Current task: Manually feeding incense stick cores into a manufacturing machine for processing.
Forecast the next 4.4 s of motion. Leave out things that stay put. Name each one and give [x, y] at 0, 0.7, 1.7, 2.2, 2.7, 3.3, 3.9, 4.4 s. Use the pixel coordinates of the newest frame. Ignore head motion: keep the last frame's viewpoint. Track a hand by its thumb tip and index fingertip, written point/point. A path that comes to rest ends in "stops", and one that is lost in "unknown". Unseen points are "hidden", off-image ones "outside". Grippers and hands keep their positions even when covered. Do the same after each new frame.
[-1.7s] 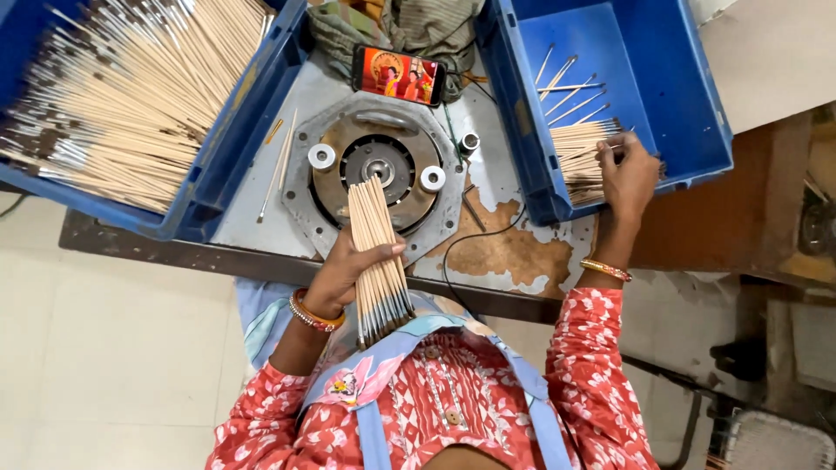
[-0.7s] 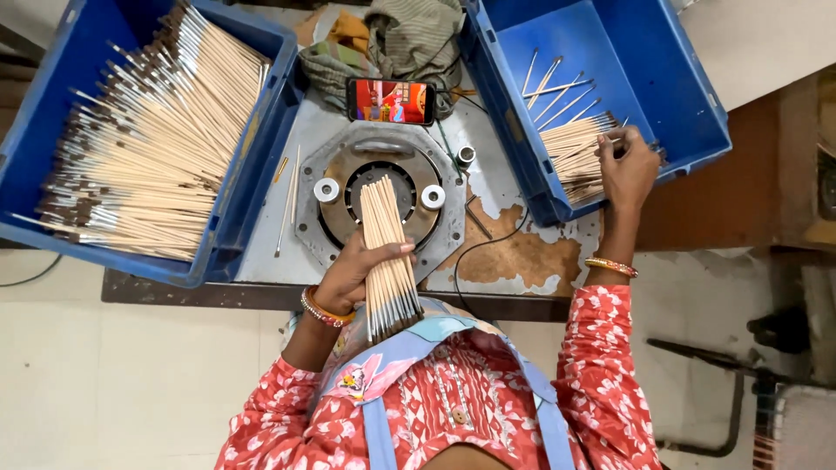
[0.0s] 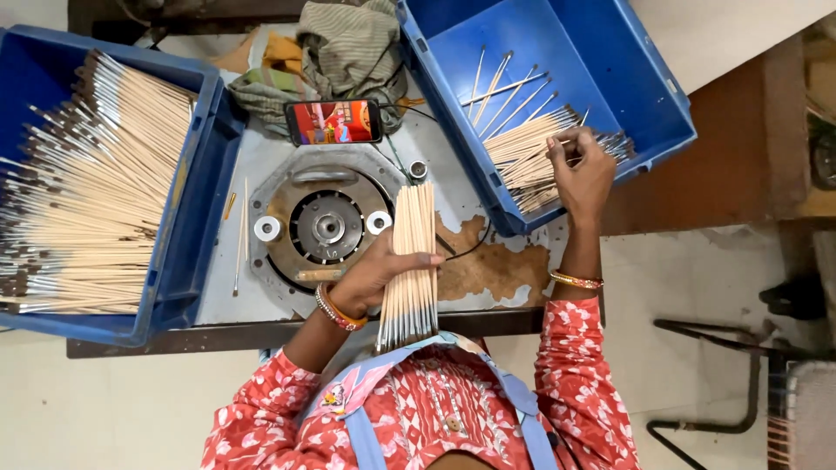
large bundle of wooden brush sticks: [411, 265] [292, 274] [290, 310] [272, 311] [270, 314] [265, 320] [273, 302] [273, 312]
small bunch of wooden brush sticks: hidden hidden [324, 287] [350, 225] [348, 202] [339, 220] [376, 229] [340, 214]
left hand: [434, 261]/[432, 242] [309, 266]/[310, 252] [311, 306]/[308, 281] [273, 286]/[280, 279] [283, 301]/[282, 283] [277, 304]/[274, 291] [289, 285]/[288, 276] [291, 301]/[288, 286]
right hand: [551, 139]/[558, 139] [544, 136]/[556, 139] [324, 278]/[329, 272] [349, 226]/[354, 228] [334, 215]/[329, 221] [339, 225]/[348, 217] [364, 234]/[358, 226] [326, 223]/[322, 221]

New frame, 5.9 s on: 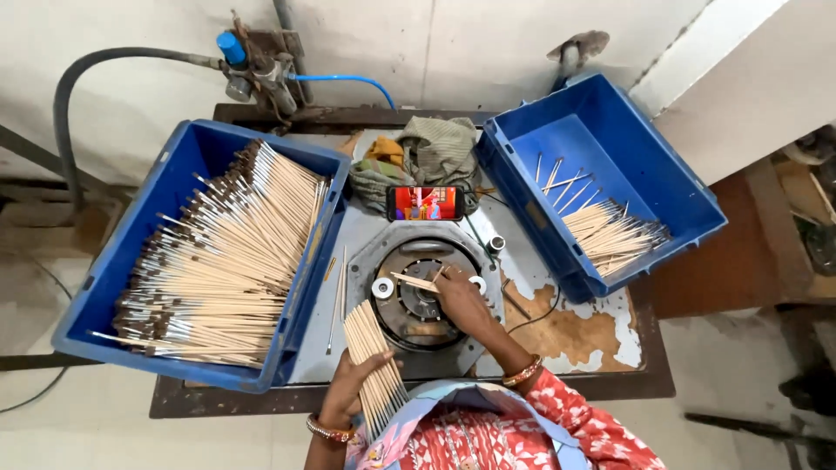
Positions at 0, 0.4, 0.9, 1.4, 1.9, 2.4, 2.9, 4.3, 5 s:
small bunch of wooden brush sticks: [426, 285] [428, 316] [424, 286] [432, 285] [430, 303] [428, 286] [429, 310] [434, 293] [473, 289]
left hand: [386, 356]/[384, 347] [407, 355]/[399, 328] [381, 355]/[379, 347] [393, 341]/[386, 328] [407, 356]/[399, 330] [386, 348]/[380, 330] [406, 355]/[405, 326] [387, 353]/[386, 348] [402, 349]/[397, 328]
right hand: [437, 289]/[434, 281] [436, 328]/[432, 318] [437, 295]/[437, 290] [451, 292]/[449, 285] [431, 317]/[427, 296] [448, 291]/[442, 273] [441, 321]/[434, 304] [461, 301]/[452, 291] [454, 320]/[439, 312]

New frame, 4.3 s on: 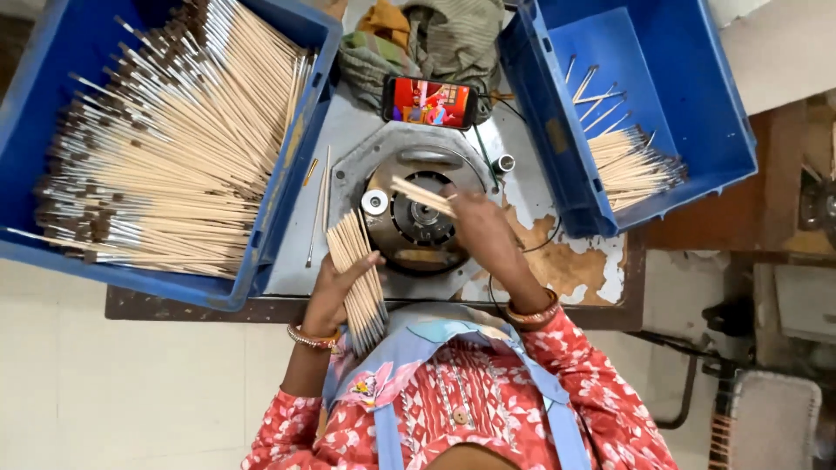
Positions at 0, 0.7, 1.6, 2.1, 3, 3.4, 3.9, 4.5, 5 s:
small bunch of wooden brush sticks: [431, 200] [479, 203] [468, 192] [428, 210] [421, 217] [424, 190] [395, 251] [417, 197] [426, 192]
left hand: [372, 260]/[371, 253] [391, 258]/[385, 234] [383, 258]/[380, 240] [381, 270]/[374, 253] [387, 278]/[382, 258] [370, 256]/[372, 253] [386, 277]/[384, 251] [365, 270]/[365, 262] [376, 257]/[375, 251]
right hand: [460, 213]/[452, 200] [452, 234]/[436, 223] [461, 207]/[462, 203] [424, 219]/[427, 209] [430, 227]/[430, 198] [449, 201]/[446, 194] [404, 258]/[402, 240] [436, 205]/[435, 192] [448, 210]/[449, 197]

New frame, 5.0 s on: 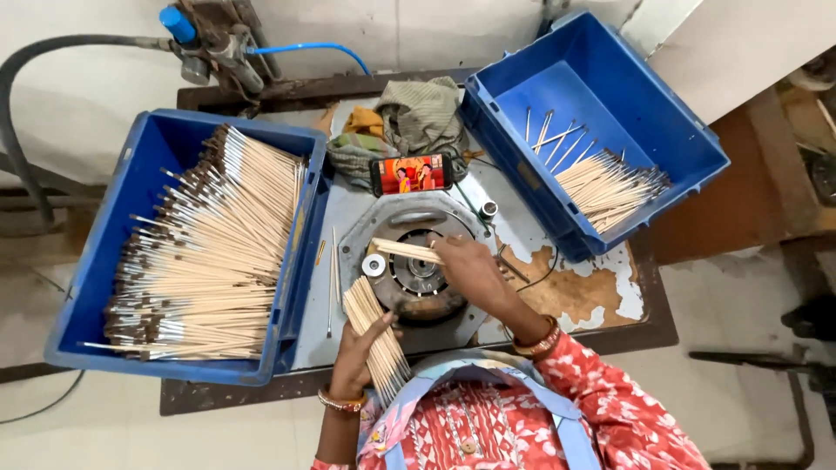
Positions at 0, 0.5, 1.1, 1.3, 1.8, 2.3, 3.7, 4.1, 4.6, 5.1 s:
large bundle of wooden brush sticks: [375, 337] [379, 339] [377, 349] [377, 341] [385, 344] [383, 342] [375, 350] [385, 352] [372, 355] [375, 339]
small bunch of wooden brush sticks: [414, 252] [413, 276] [414, 262] [417, 258] [419, 260] [403, 308] [418, 264] [410, 311] [416, 265] [437, 257]
left hand: [387, 320]/[387, 315] [400, 339]/[394, 324] [384, 336]/[388, 330] [395, 337]/[390, 323] [385, 323]/[386, 316] [405, 333]/[397, 310] [382, 338]/[383, 329] [409, 344]/[405, 322] [387, 341]/[384, 335] [390, 325]/[386, 319]
right hand: [438, 263]/[435, 251] [421, 278]/[417, 265] [439, 273]/[428, 253] [426, 270]/[420, 257] [443, 260]/[434, 253] [410, 313]/[410, 298] [438, 272]/[430, 254] [426, 327]/[415, 312] [437, 268]/[430, 253] [436, 276]/[438, 260]

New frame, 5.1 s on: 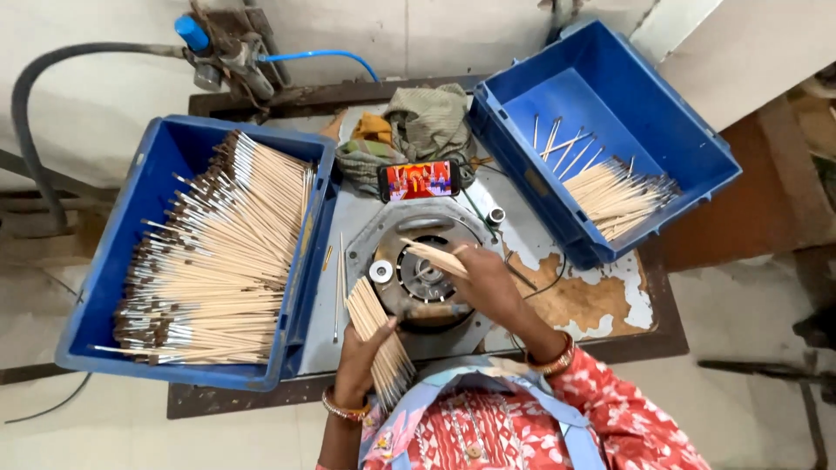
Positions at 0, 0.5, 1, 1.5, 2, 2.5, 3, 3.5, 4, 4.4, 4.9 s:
small bunch of wooden brush sticks: [440, 258] [422, 263] [424, 268] [409, 317] [423, 264] [439, 276] [425, 263] [425, 266] [417, 293] [424, 269] [409, 312]
left hand: [392, 325]/[388, 319] [398, 338]/[391, 322] [390, 329]/[392, 321] [405, 341]/[404, 318] [386, 332]/[390, 325] [396, 328]/[390, 313] [392, 331]/[390, 323] [394, 327]/[397, 322] [405, 344]/[399, 327] [394, 337]/[396, 330] [410, 344]/[405, 325]
right hand: [439, 277]/[442, 261] [429, 269]/[425, 260] [451, 272]/[439, 253] [417, 329]/[409, 310] [445, 273]/[435, 252] [431, 306]/[435, 291] [439, 272]/[430, 260] [448, 272]/[438, 246] [426, 300]/[427, 277] [449, 275]/[436, 255] [414, 318]/[414, 298]

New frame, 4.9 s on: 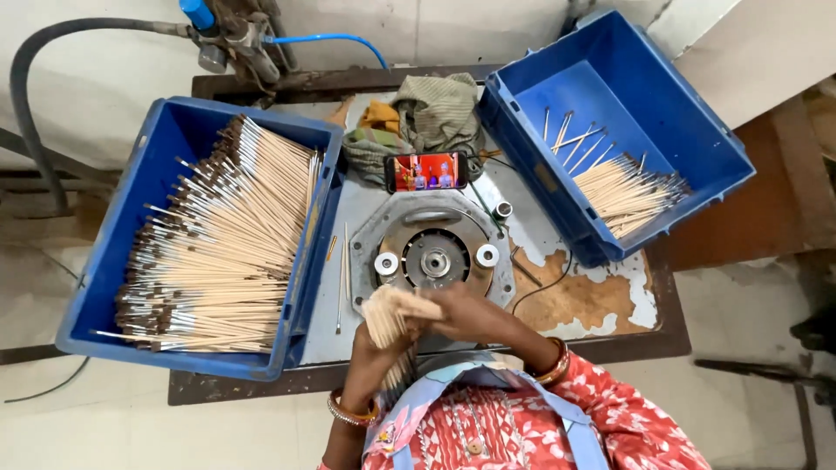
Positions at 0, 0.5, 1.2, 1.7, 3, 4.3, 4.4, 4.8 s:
small bunch of wooden brush sticks: [415, 305] [428, 256] [433, 262] [424, 289] [430, 286] [433, 267] [431, 266] [414, 308]
left hand: [414, 338]/[409, 318] [395, 326]/[397, 318] [408, 331]/[404, 320] [410, 334]/[403, 317] [405, 341]/[398, 324] [397, 329]/[400, 323] [394, 332]/[393, 323] [416, 335]/[408, 312]
right hand: [420, 311]/[421, 292] [447, 268]/[444, 248] [451, 269]/[443, 245] [432, 291]/[430, 269] [432, 280]/[437, 263] [453, 271]/[439, 249] [451, 269]/[442, 247] [426, 313]/[423, 288]

